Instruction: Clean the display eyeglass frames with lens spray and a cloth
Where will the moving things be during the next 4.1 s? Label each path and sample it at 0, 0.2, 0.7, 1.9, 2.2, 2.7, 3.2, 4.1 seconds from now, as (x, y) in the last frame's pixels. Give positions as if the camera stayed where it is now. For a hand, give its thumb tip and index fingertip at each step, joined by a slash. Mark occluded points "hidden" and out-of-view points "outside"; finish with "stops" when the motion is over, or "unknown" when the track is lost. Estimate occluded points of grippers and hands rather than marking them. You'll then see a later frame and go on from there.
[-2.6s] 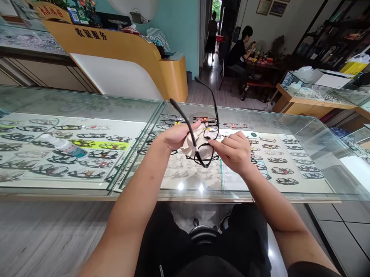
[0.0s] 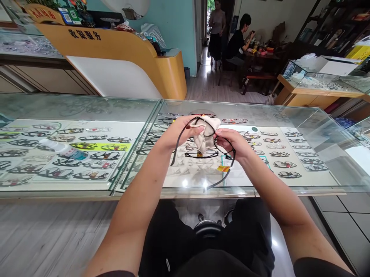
black eyeglass frames: (214, 136) (214, 137) (216, 135) (214, 135) (225, 128) (228, 123) (241, 113) (225, 112)
white cleaning cloth: (203, 132) (205, 131) (207, 132) (204, 133) (183, 115) (127, 121) (129, 123) (135, 130)
left hand: (210, 130)/(203, 130) (213, 136)/(208, 126) (211, 123)/(204, 126) (210, 117)/(204, 127) (180, 101)/(178, 116) (116, 110)/(113, 110) (146, 100)/(119, 92) (212, 124)/(209, 121)
right hand: (214, 132)/(214, 137) (213, 133)/(214, 138) (216, 131)/(216, 136) (214, 130)/(213, 136) (223, 123)/(225, 128) (230, 118)/(234, 123) (245, 112)/(243, 115) (244, 110)/(234, 115)

